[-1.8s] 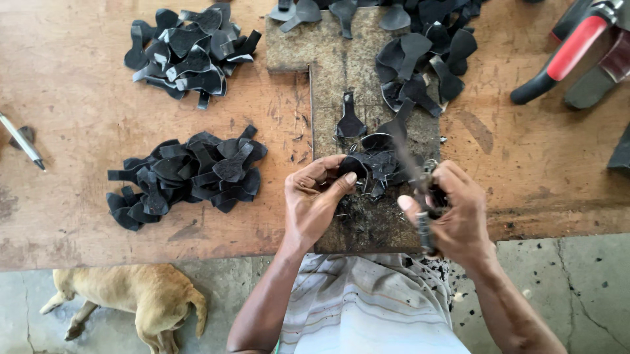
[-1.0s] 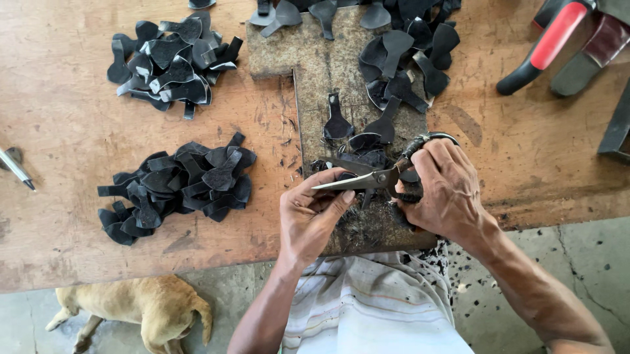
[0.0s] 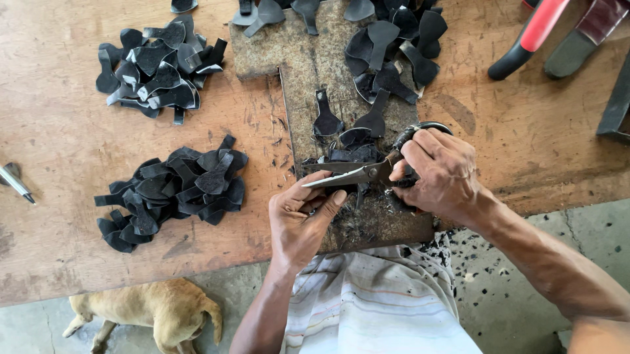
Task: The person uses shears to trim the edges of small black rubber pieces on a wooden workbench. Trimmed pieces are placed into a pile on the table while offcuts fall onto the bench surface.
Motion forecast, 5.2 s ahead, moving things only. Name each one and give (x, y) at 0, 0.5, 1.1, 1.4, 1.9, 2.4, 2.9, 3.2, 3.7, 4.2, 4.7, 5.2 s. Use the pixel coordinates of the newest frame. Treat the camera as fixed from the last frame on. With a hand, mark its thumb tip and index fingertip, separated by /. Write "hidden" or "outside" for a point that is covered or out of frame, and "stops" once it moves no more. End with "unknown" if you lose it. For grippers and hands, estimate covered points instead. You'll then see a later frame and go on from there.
large metal shears: (377, 172) (384, 165) (384, 176) (383, 177) (383, 178) (411, 161) (378, 181) (378, 184) (383, 183) (404, 166) (405, 147) (400, 149)
black paddle-shaped rubber piece: (335, 187) (332, 182) (329, 190) (329, 192) (329, 195) (329, 181) (336, 197) (340, 202) (343, 204) (345, 187) (362, 193) (348, 177)
left hand: (343, 196)/(335, 173) (334, 195)/(331, 174) (332, 201)/(343, 183) (335, 198)/(345, 187) (334, 202)/(340, 194) (328, 189)/(330, 176) (344, 207)/(347, 188) (344, 212)/(344, 194) (345, 214)/(346, 199) (342, 195)/(338, 193) (348, 206)/(346, 193) (319, 178)/(318, 169)
right hand: (394, 166)/(409, 166) (402, 162)/(418, 166) (404, 166)/(417, 154) (404, 165)/(418, 158) (406, 166)/(422, 169) (422, 169)/(442, 158) (396, 172)/(411, 162) (399, 170)/(413, 167) (408, 173)/(423, 177) (404, 184)/(427, 175) (375, 194)/(393, 186) (364, 186)/(380, 181)

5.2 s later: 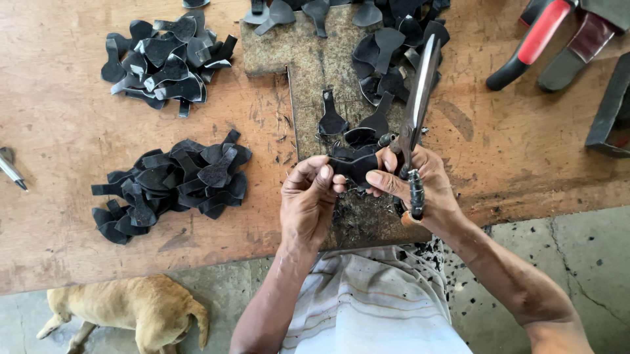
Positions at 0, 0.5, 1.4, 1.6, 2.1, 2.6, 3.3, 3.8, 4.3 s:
large metal shears: (408, 141) (413, 160) (393, 171) (394, 170) (392, 172) (392, 165) (414, 158) (413, 153) (402, 158)
black paddle-shaped rubber piece: (355, 168) (339, 163) (335, 167) (336, 168) (335, 173) (334, 172) (353, 176) (354, 179) (355, 188)
left hand: (326, 169)/(325, 160) (339, 172)/(317, 147) (339, 179)/(316, 148) (341, 178)/(318, 149) (341, 184)/(318, 153) (334, 182)/(312, 152) (355, 188)/(346, 163) (345, 174)/(344, 160) (355, 180)/(352, 171)
right hand: (372, 176)/(387, 172) (388, 177)/(404, 177) (412, 170)/(426, 158) (413, 170)/(427, 158) (410, 163)/(430, 164) (413, 160)/(433, 171) (373, 196)/(394, 186) (368, 190)/(386, 179) (362, 190)/(384, 185)

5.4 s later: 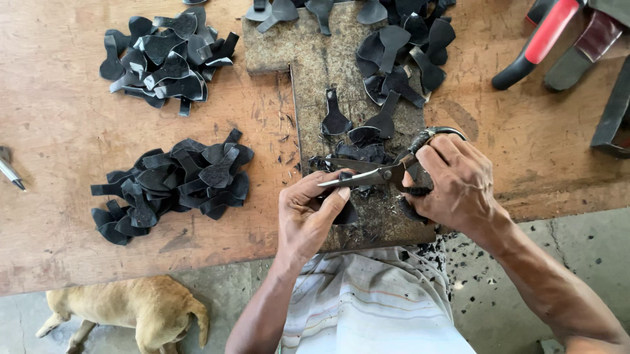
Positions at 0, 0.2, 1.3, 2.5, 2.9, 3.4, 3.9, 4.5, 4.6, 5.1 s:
large metal shears: (388, 175) (386, 174) (385, 176) (428, 153) (428, 149) (440, 157) (438, 171) (406, 152) (403, 153) (398, 157)
black paddle-shaped rubber piece: (335, 118) (335, 118) (335, 118) (335, 118) (335, 118) (339, 110) (349, 117) (356, 172) (351, 177) (349, 189)
left hand: (345, 189)/(351, 172) (342, 191)/(348, 175) (343, 190)/(347, 185) (228, 148)/(211, 132) (242, 143)/(224, 121) (346, 119)/(333, 108) (354, 128)/(346, 110) (359, 172)/(363, 144) (354, 177)/(362, 146) (350, 188)/(363, 158)
right hand: (403, 172)/(421, 163) (400, 175)/(418, 163) (403, 168)/(419, 167) (409, 171)/(421, 174) (409, 167)/(423, 170) (418, 174)/(434, 178) (419, 186)/(433, 190) (421, 162)/(438, 146) (420, 163)/(437, 143) (414, 159)/(433, 147)

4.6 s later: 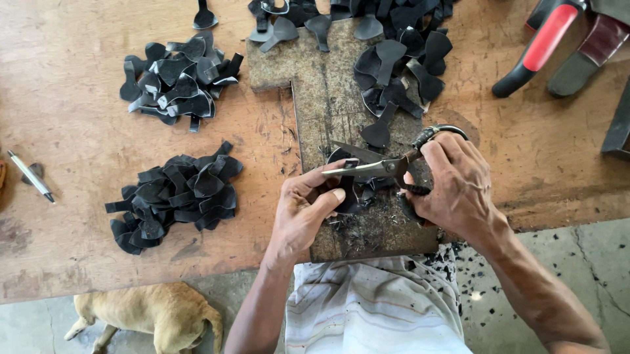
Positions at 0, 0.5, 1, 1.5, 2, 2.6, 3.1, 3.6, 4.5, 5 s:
large metal shears: (391, 167) (386, 171) (388, 180) (396, 183) (398, 184) (390, 186) (404, 175) (413, 183) (401, 195) (400, 197)
black paddle-shaped rubber piece: (346, 190) (344, 200) (343, 208) (342, 204) (349, 213) (344, 213) (336, 202) (324, 190) (327, 206) (324, 204)
left hand: (341, 192)/(349, 162) (338, 203)/(350, 173) (335, 209)/(349, 192) (338, 205)/(346, 188) (347, 214)/(360, 188) (338, 215)/(353, 193) (332, 207)/(345, 195) (335, 196)/(331, 182) (340, 217)/(339, 183) (337, 215)/(331, 178)
right hand: (408, 177)/(423, 157) (403, 173)/(420, 161) (405, 171)/(423, 171) (420, 185)/(430, 181) (416, 190)/(430, 173) (408, 180)/(428, 180) (426, 187)/(441, 188) (431, 186)/(444, 173) (423, 185)/(436, 176) (427, 185)/(434, 180)

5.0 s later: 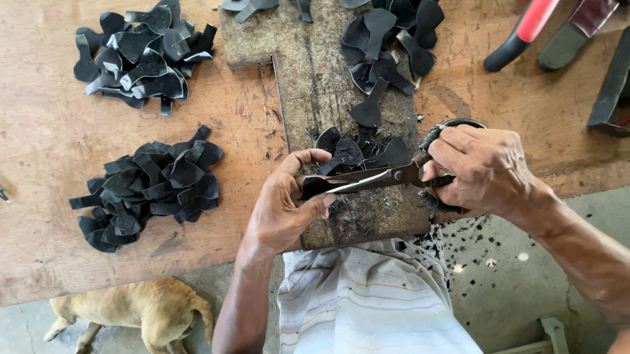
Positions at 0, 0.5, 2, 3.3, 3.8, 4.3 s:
large metal shears: (401, 175) (404, 178) (372, 167) (358, 164) (354, 167) (360, 163)
black paddle-shaped rubber piece: (318, 187) (318, 187) (321, 175) (316, 173) (312, 179) (318, 179)
left hand: (335, 198)/(326, 158) (332, 199)/(325, 154) (331, 180)/(338, 167) (315, 179)/(316, 165) (310, 186)/(312, 169) (315, 184)/(318, 169)
right hand: (428, 161)/(437, 156) (428, 162)/(446, 162) (399, 172)/(411, 158) (376, 172)/(387, 144) (370, 163)/(389, 156) (378, 156)/(397, 153)

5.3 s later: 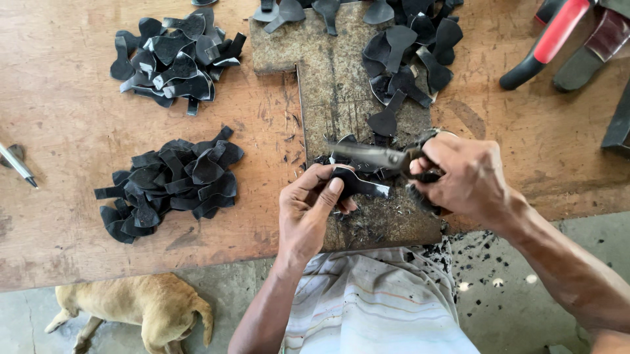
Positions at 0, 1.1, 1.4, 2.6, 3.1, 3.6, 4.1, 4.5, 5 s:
large metal shears: (395, 159) (429, 139) (393, 170) (413, 161) (408, 170) (393, 175) (395, 174) (417, 155) (413, 169)
black paddle-shaped rubber piece: (351, 182) (339, 181) (345, 180) (340, 184) (343, 176) (356, 189) (360, 189) (352, 180) (337, 168)
left hand: (340, 182)/(348, 171) (336, 179)/(341, 164) (346, 179)/(350, 161) (342, 183)/(347, 182) (345, 180)/(346, 165) (363, 191)/(362, 174) (365, 193)/(364, 177) (353, 184)/(347, 177) (339, 177)/(329, 160)
right hand: (414, 157)/(432, 164) (437, 157)/(456, 146) (412, 174)/(427, 162) (429, 171)/(447, 177) (426, 180)/(438, 167) (415, 176)/(431, 163) (420, 166)/(433, 166) (432, 165)/(447, 167) (434, 172)/(447, 155)

